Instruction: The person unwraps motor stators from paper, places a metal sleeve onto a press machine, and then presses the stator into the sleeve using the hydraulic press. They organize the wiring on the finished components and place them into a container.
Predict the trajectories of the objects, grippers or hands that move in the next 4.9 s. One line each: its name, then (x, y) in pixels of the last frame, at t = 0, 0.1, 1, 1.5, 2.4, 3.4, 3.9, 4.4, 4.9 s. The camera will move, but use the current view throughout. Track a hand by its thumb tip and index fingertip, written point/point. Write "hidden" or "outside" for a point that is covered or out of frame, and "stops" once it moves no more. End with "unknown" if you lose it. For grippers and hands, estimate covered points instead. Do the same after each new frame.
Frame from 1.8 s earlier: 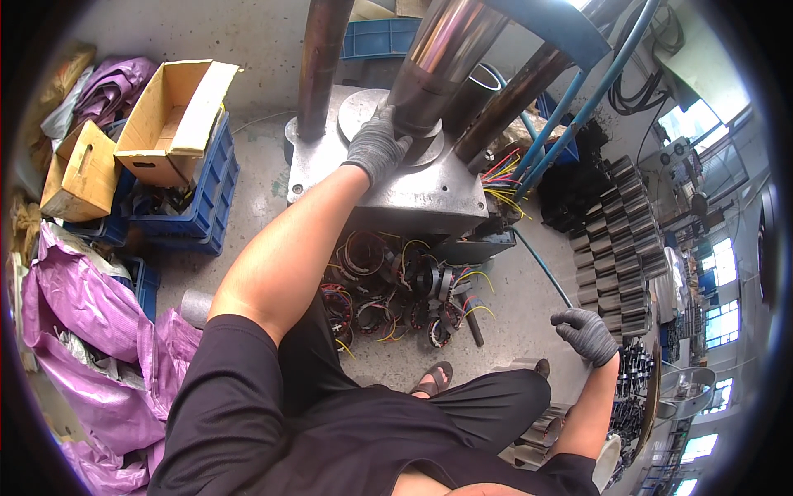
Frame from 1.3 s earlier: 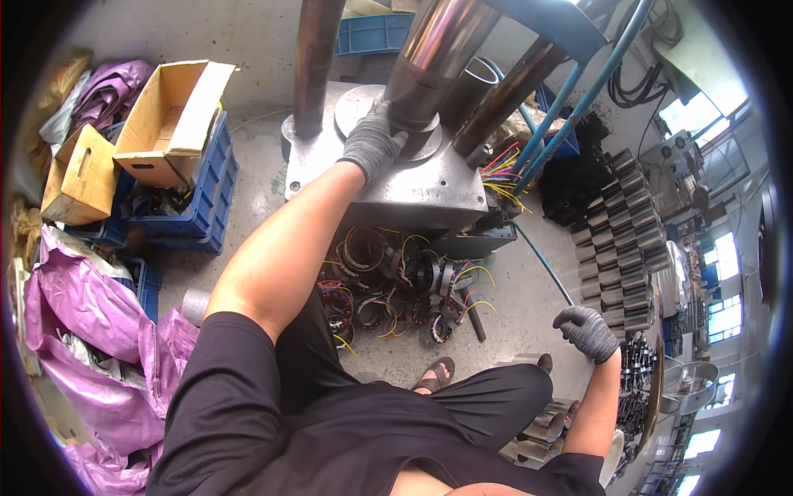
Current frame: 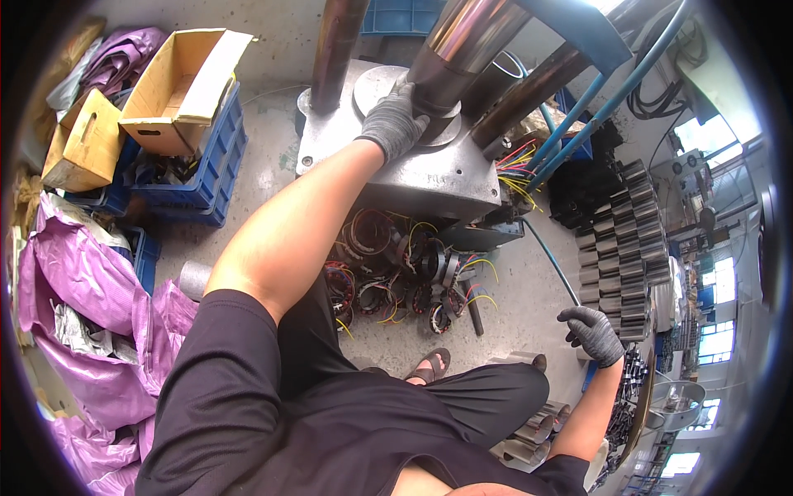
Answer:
blue press lever with metal knob: (554, 264) (555, 263) (554, 263) (555, 262) (555, 263) (591, 236) (595, 218) (589, 215) (588, 216)
right hand: (573, 321)/(565, 314) (572, 324)/(563, 316) (576, 321)/(567, 310) (580, 316)/(572, 304) (576, 322)/(567, 310) (646, 219)/(652, 216) (655, 176)/(657, 186) (646, 185)/(650, 191) (643, 189)/(647, 193)

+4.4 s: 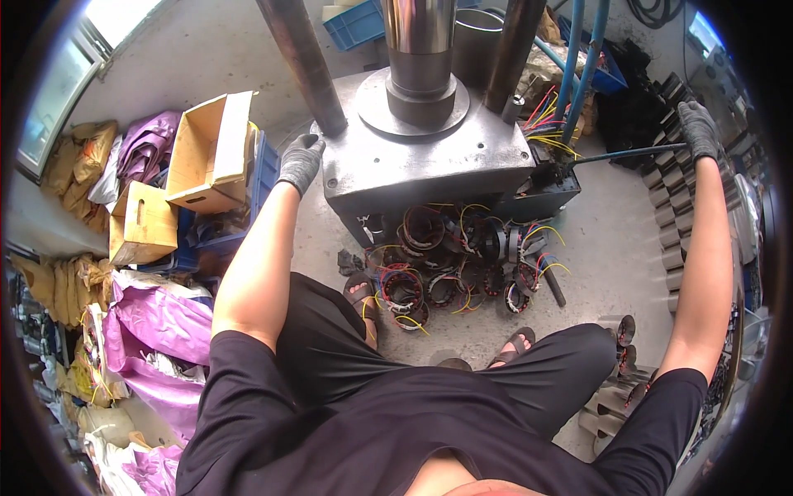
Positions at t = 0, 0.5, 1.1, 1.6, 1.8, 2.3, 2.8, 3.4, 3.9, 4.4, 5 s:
shiny steel sleeve with stator: (419, 21) (419, 21) (419, 21) (419, 21) (429, 4) (444, 18) (503, 137) (498, 189) (523, 248) (677, 344) (652, 408)
dull gray metal pressing cylinder: (420, 72) (420, 72) (420, 72) (420, 72) (420, 72) (431, 76) (468, 80) (485, 130) (476, 149) (436, 131) (430, 123)
blue press lever with metal knob: (637, 151) (635, 152) (636, 164) (627, 203) stops
left hand: (321, 143)/(315, 138) (319, 142)/(317, 136) (313, 146)/(309, 141) (451, 114)/(442, 118) (490, 115)/(486, 115) (427, 81)/(450, 85) (453, 110)/(451, 109) (490, 107)/(477, 106) (468, 91)/(459, 86) (428, 70)/(410, 75) (427, 60)/(413, 65)
right hand: (680, 99)/(687, 105) (678, 105)/(685, 108) (687, 127)/(690, 137) (616, 140)/(618, 109) (453, 4)/outside (418, 6)/outside (501, 182)/(486, 170) (527, 207)/(512, 197) (558, 269)/(549, 260) (681, 339)/(680, 325) (667, 392)/(669, 393)

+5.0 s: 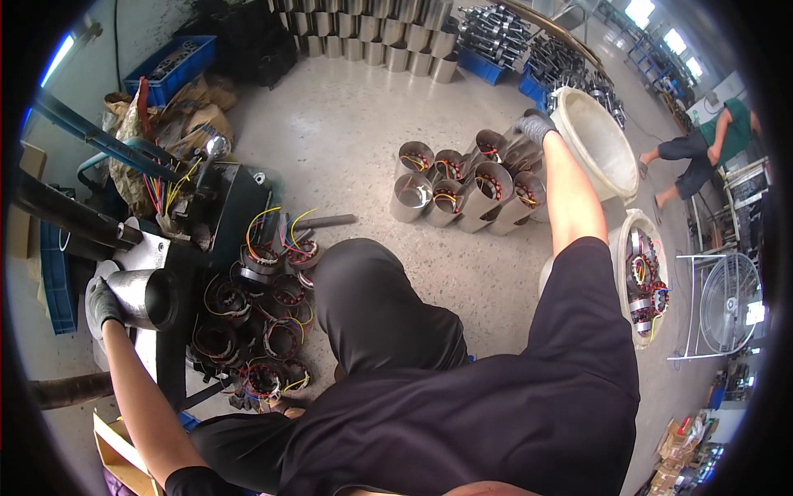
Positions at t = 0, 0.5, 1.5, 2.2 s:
dull gray metal pressing cylinder: (140, 299) (148, 292) (132, 321) (75, 334)
left hand: (97, 273)/(101, 281) (103, 270)/(106, 279) (130, 296)/(146, 283) (94, 297)/(101, 284)
right hand: (515, 129)/(520, 124) (506, 102)/(513, 94) (156, 288)/(153, 275) (95, 305)/(95, 291)

